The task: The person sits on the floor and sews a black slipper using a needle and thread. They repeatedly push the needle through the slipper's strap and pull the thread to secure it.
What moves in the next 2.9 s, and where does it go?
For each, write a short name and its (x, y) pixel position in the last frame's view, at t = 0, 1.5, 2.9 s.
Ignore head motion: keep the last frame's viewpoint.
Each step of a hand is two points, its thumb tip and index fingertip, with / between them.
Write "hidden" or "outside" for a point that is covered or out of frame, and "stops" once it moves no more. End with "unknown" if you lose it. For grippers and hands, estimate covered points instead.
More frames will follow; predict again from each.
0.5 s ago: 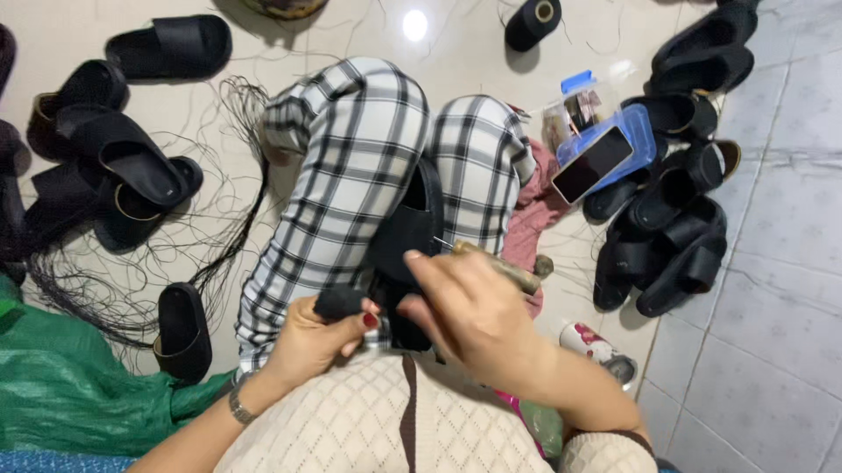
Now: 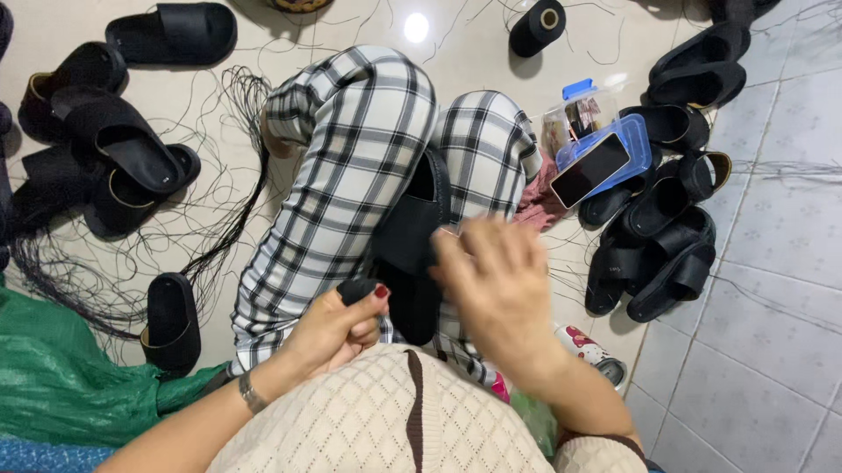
black slipper: (413, 244) (432, 251) (431, 245)
wooden-handled sewing awl: hidden (497, 265) (523, 274)
left hand: (382, 299)/(383, 297) (485, 189)/(441, 182) (329, 270)/(303, 289)
right hand: (448, 257)/(435, 242) (522, 285)/(472, 242) (487, 268)/(493, 252)

